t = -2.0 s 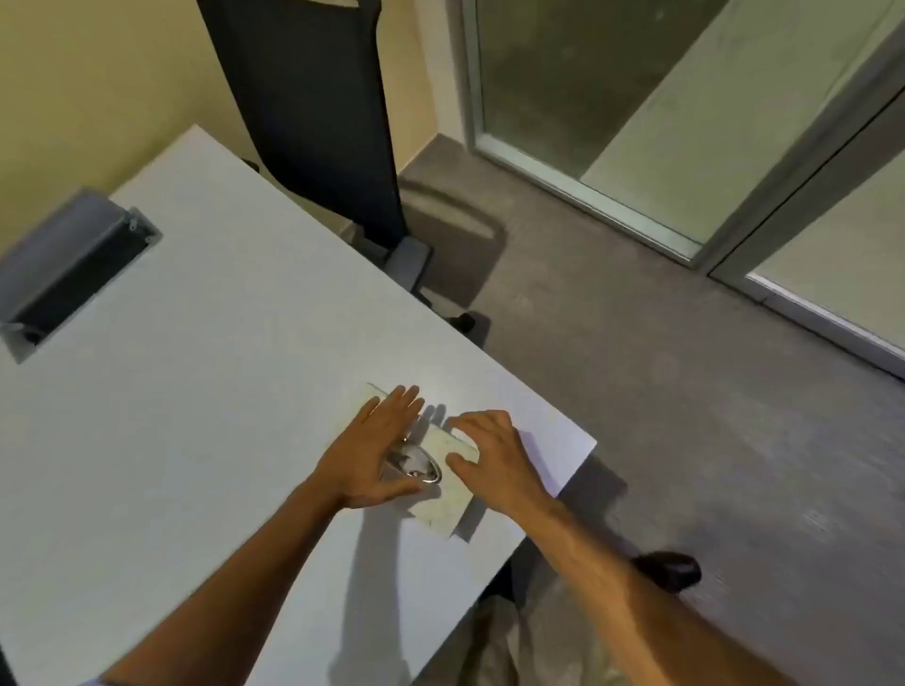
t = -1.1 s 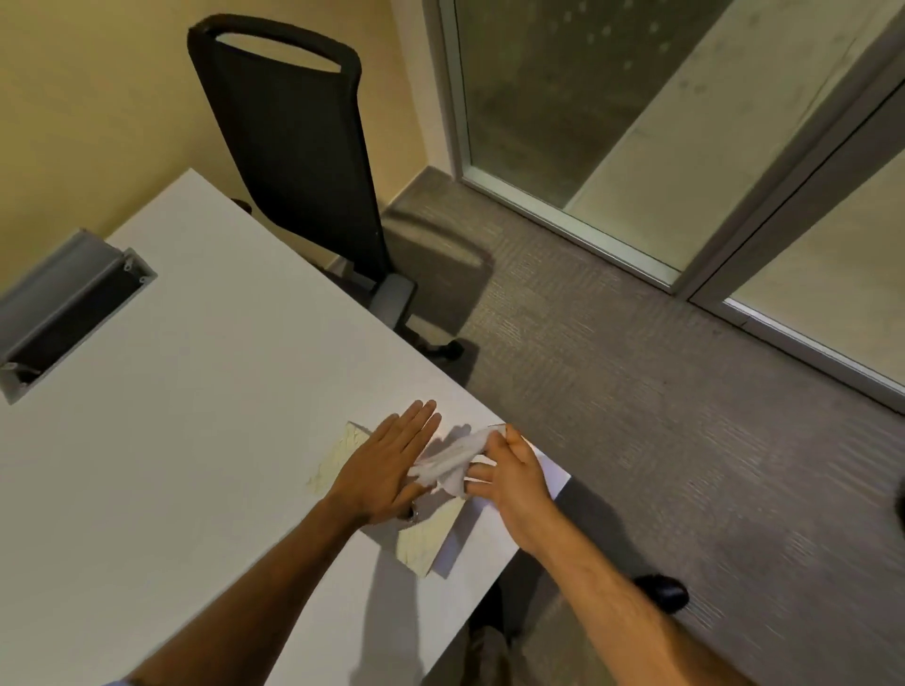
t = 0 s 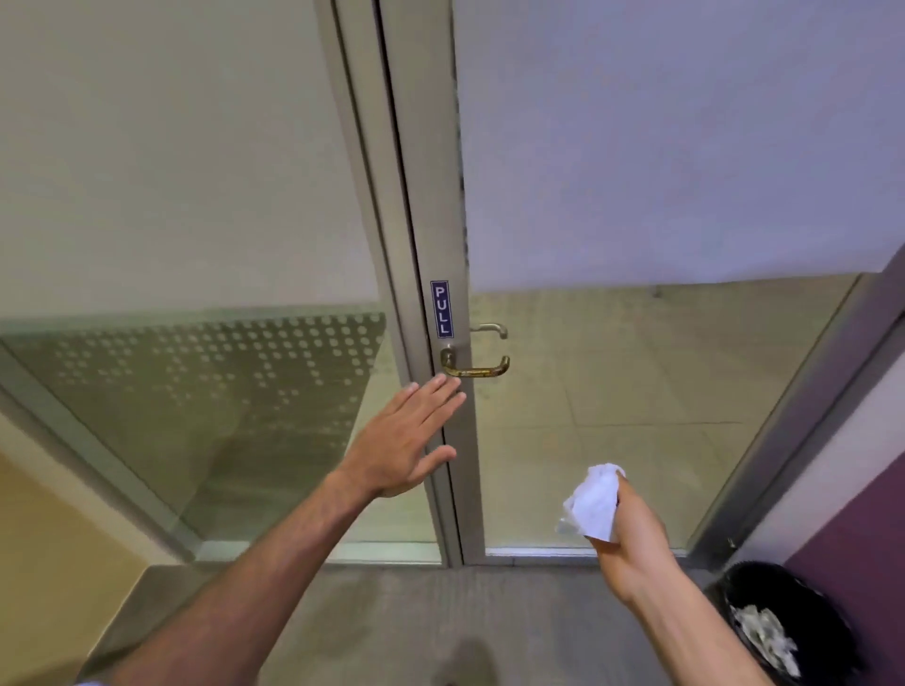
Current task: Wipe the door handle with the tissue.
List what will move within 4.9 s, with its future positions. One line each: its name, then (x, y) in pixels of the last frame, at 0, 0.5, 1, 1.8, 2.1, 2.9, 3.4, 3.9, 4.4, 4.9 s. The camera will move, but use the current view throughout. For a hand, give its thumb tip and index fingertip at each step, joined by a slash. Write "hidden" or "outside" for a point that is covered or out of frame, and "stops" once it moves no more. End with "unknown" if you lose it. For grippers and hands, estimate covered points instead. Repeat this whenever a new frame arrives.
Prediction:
white tissue: (594, 502) (546, 393) (489, 341) (500, 358) (487, 365) (437, 342) (438, 346) (435, 352) (438, 364) (475, 365)
left hand: (456, 446)/(459, 392) (454, 311)/(471, 277) (452, 290)/(467, 264) (452, 290)/(468, 263) (452, 289)/(467, 265) (452, 286)/(463, 270) (452, 288)/(464, 272) (453, 289)/(463, 274) (452, 288)/(462, 275) (455, 282)/(473, 267)
right hand: (603, 481)/(592, 482) (571, 388)/(558, 387) (490, 343)/(492, 359) (500, 368)/(493, 363) (491, 379)/(487, 370) (453, 349)/(446, 343) (447, 351)/(451, 359) (436, 363)/(445, 361) (458, 384)/(450, 376) (502, 361)/(505, 362)

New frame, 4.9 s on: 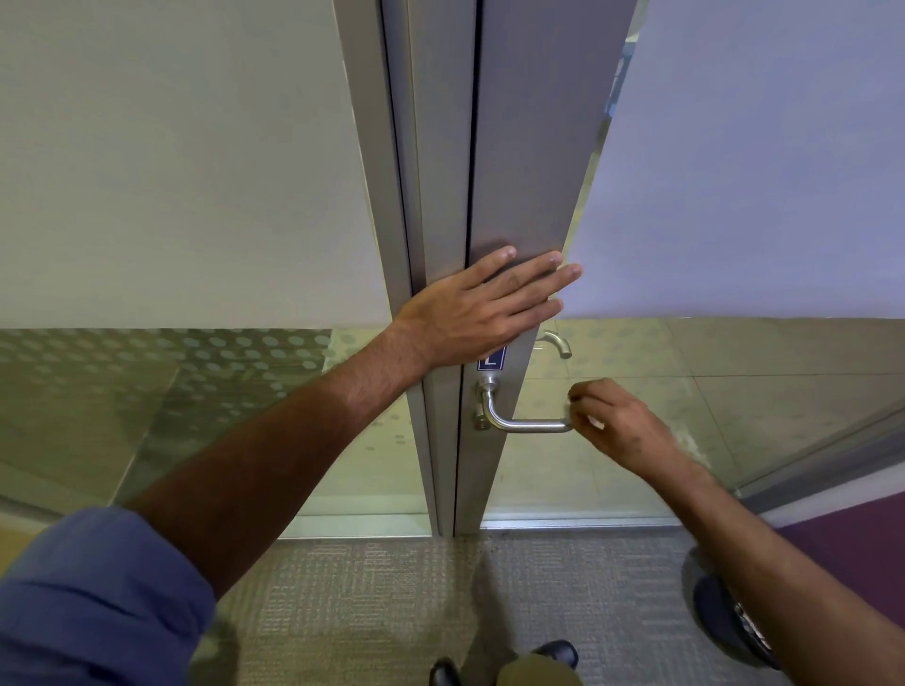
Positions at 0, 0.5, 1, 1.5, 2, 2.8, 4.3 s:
white tissue: (532, 414) (585, 414) (483, 429) (494, 407) (526, 405) (571, 402) (571, 443)
right hand: (574, 411)/(580, 415) (579, 406)/(574, 403) (478, 432)/(473, 412) (492, 412)/(490, 396) (518, 409)/(506, 418) (573, 394)/(567, 398) (567, 451)/(563, 438)

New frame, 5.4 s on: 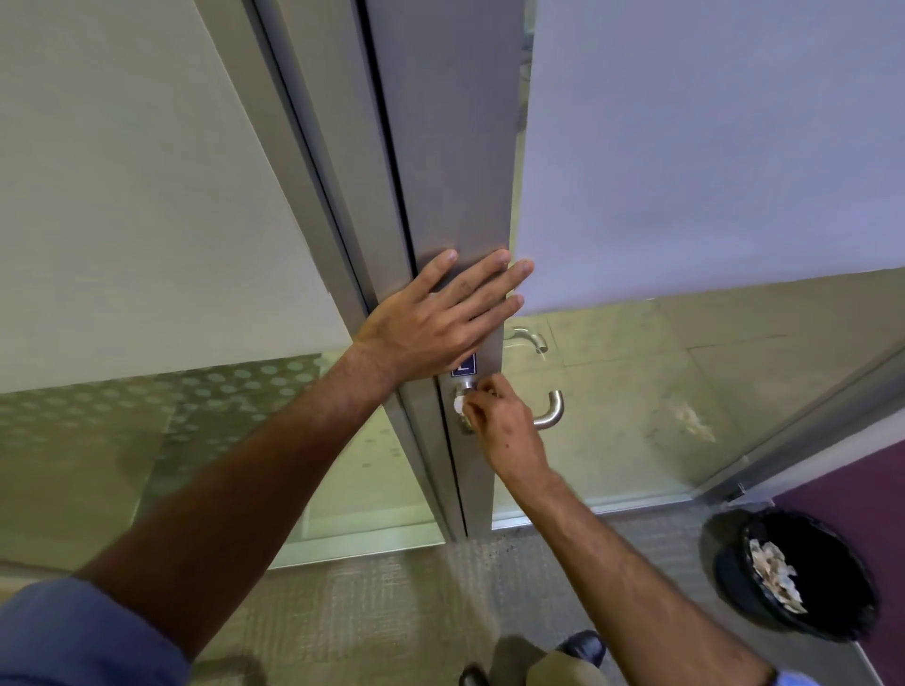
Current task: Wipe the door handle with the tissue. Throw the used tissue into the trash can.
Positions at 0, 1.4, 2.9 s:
white tissue: (461, 405) (466, 431) (884, 537)
left hand: (486, 311)/(517, 274) (485, 313)/(515, 273) (838, 489)/(831, 452)
right hand: (469, 406)/(469, 411) (461, 431)/(453, 421) (890, 542)/(885, 535)

